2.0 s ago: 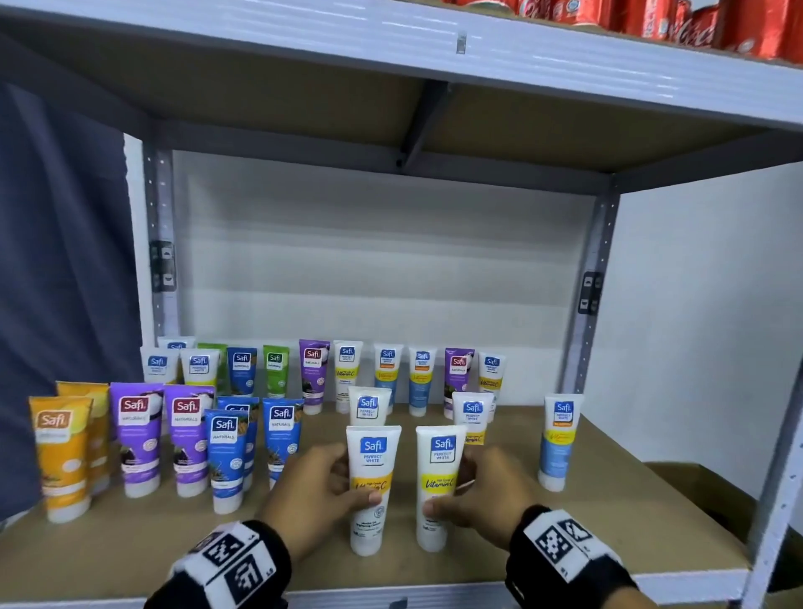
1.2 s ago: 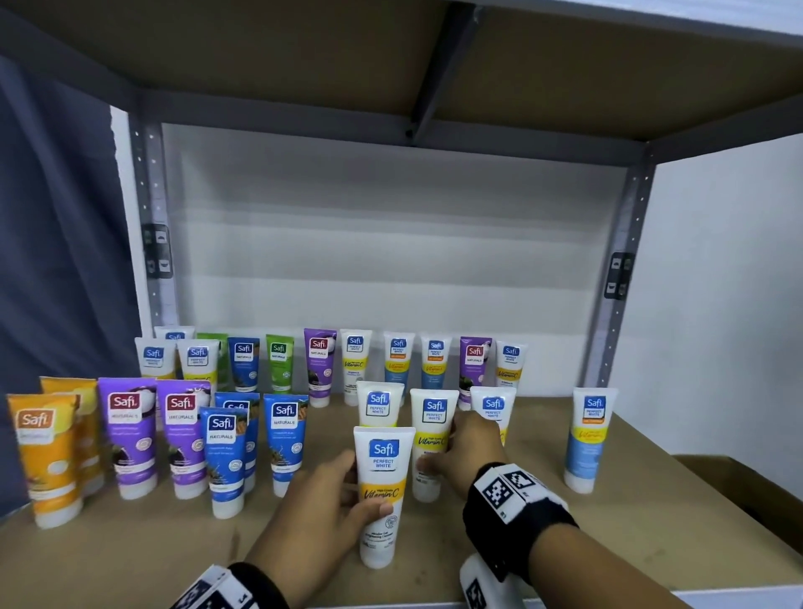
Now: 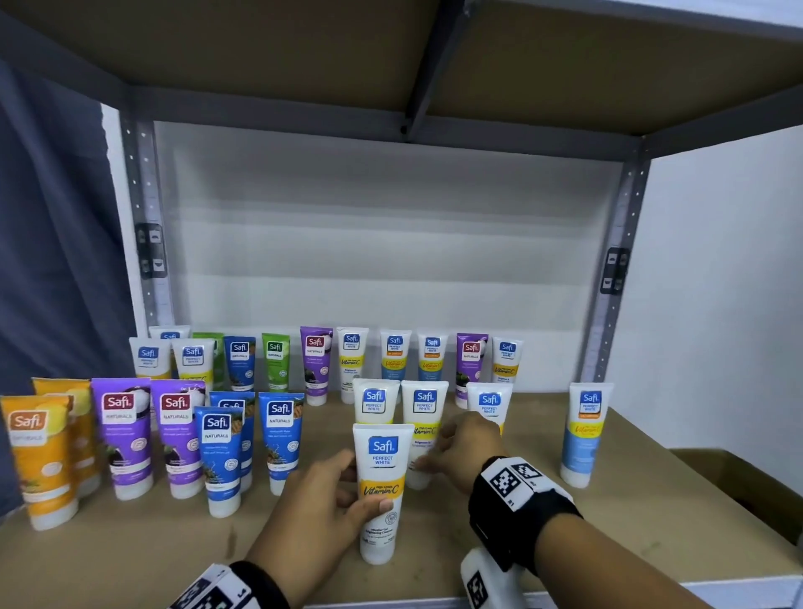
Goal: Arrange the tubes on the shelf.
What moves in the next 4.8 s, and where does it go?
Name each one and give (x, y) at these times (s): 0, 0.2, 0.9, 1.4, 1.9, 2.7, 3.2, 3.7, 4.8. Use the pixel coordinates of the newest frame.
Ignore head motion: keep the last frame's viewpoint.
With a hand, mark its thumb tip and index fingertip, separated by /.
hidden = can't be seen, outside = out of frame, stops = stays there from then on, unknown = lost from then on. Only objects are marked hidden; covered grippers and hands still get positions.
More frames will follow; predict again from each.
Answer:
white Safi tube with orange-yellow band: (381, 490) (411, 488) hidden hidden hidden hidden (527, 434) stops
white Safi tube with lemon-yellow band: (423, 429) (450, 430) stops
left hand: (394, 501)/(384, 468) (421, 505)/(418, 470) unknown
right hand: (416, 463)/(438, 450) (450, 497)/(466, 473) unknown

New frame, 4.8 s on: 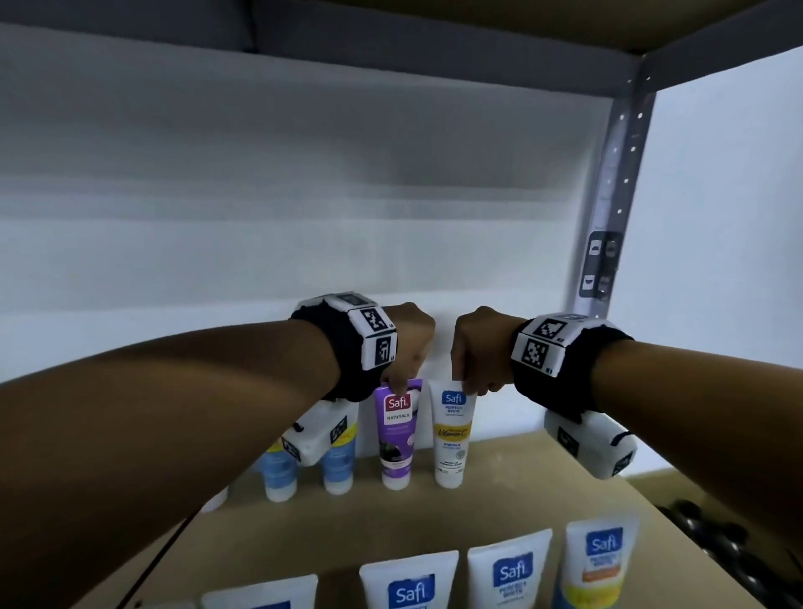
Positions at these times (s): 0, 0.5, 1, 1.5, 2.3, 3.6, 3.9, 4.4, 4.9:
purple Safi tube: (397, 432) (374, 348) hidden hidden hidden outside outside outside outside
white Safi tube with orange-yellow band: (452, 432) (460, 362) (405, 515) outside outside outside outside outside outside
left hand: (404, 388)/(401, 373) (386, 271)/(383, 258) (139, 283)/(179, 235) unknown
right hand: (471, 387)/(467, 383) (491, 288)/(480, 285) (489, 293)/(462, 295) outside outside outside outside outside outside

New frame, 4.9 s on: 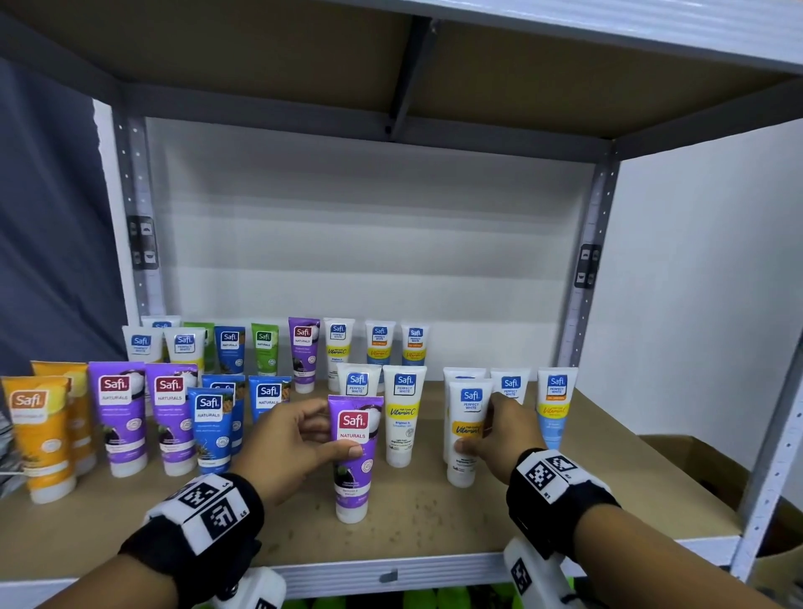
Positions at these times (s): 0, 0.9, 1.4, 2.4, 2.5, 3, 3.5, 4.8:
purple Safi tube: (354, 457) (309, 464) hidden hidden hidden hidden hidden (101, 431)
left hand: (359, 455)/(355, 414) (316, 449)/(317, 413) unknown
right hand: (457, 444)/(474, 412) (482, 518)/(493, 475) unknown

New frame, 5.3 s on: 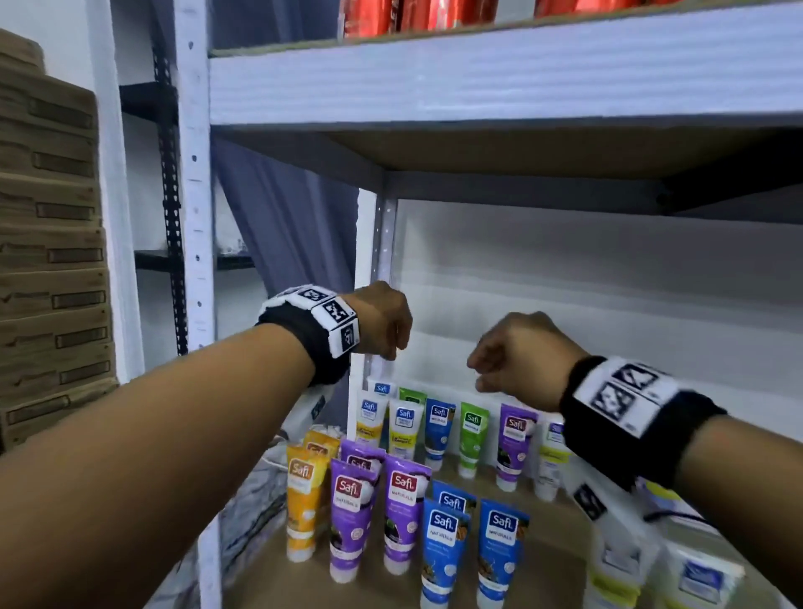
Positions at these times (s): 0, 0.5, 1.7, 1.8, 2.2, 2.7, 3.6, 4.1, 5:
white Safi tube with orange-yellow band: (370, 419) (371, 423) (477, 387) (499, 413) outside outside outside outside outside
white Safi tube with lemon-yellow band: (404, 432) (402, 431) (558, 428) (594, 457) outside outside outside outside outside
left hand: (394, 350)/(403, 342) (365, 393)/(375, 385) (464, 315)/(473, 311) (479, 326)/(489, 323) (560, 475)/(576, 474) (592, 597)/(602, 593) outside outside outside
right hand: (478, 389)/(472, 371) (414, 402)/(421, 390) (588, 356)/(582, 355) (617, 373)/(608, 372) (794, 553)/(775, 550) outside outside outside/(633, 600) outside/(630, 587)

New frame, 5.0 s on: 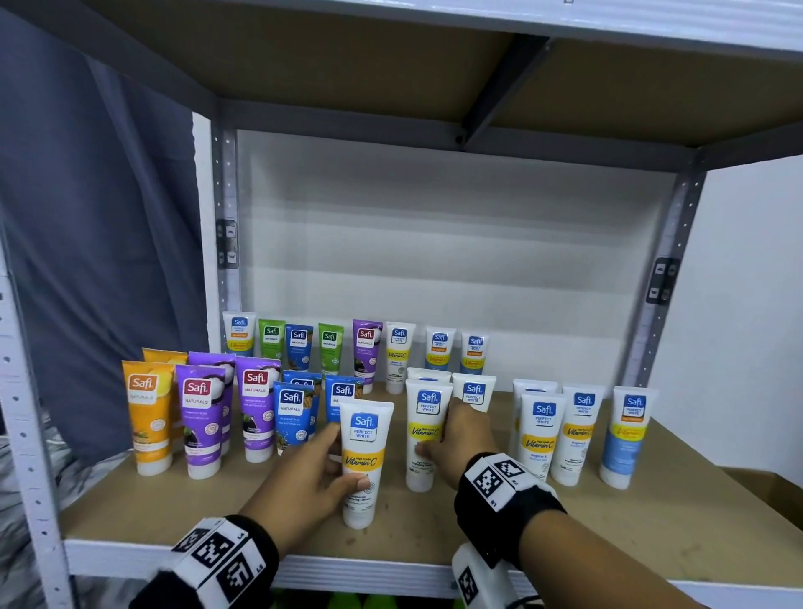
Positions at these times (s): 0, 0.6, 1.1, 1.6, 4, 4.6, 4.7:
white Safi tube with orange-yellow band: (363, 462) (388, 469) hidden hidden (598, 429) stops
left hand: (370, 479)/(368, 439) (395, 489)/(389, 449) unknown
right hand: (418, 443)/(435, 413) (466, 511)/(474, 470) unknown

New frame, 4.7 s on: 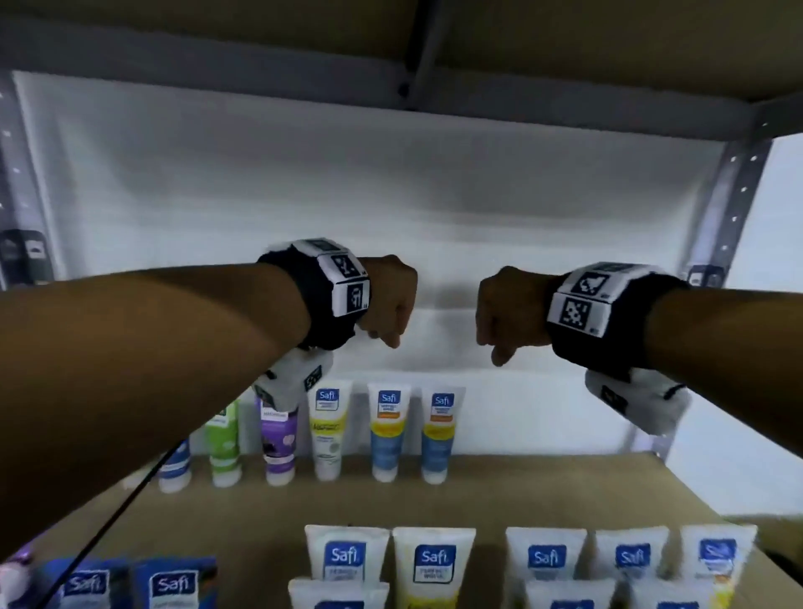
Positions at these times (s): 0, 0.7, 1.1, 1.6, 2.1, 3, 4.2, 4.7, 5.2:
blue, yellow and white Safi tube: (388, 429) (389, 422) (403, 362) (436, 516) outside outside outside outside outside
blue, yellow and white Safi tube: (439, 433) (441, 424) (469, 371) (572, 519) outside outside outside outside (773, 605)
left hand: (400, 342)/(393, 335) (396, 384)/(389, 369) (410, 311)/(407, 300) (441, 343)/(439, 324) outside outside outside outside outside
right hand: (491, 355)/(479, 338) (450, 386)/(443, 376) (486, 321)/(474, 310) (602, 379)/(577, 358) outside outside outside outside outside/(771, 581)

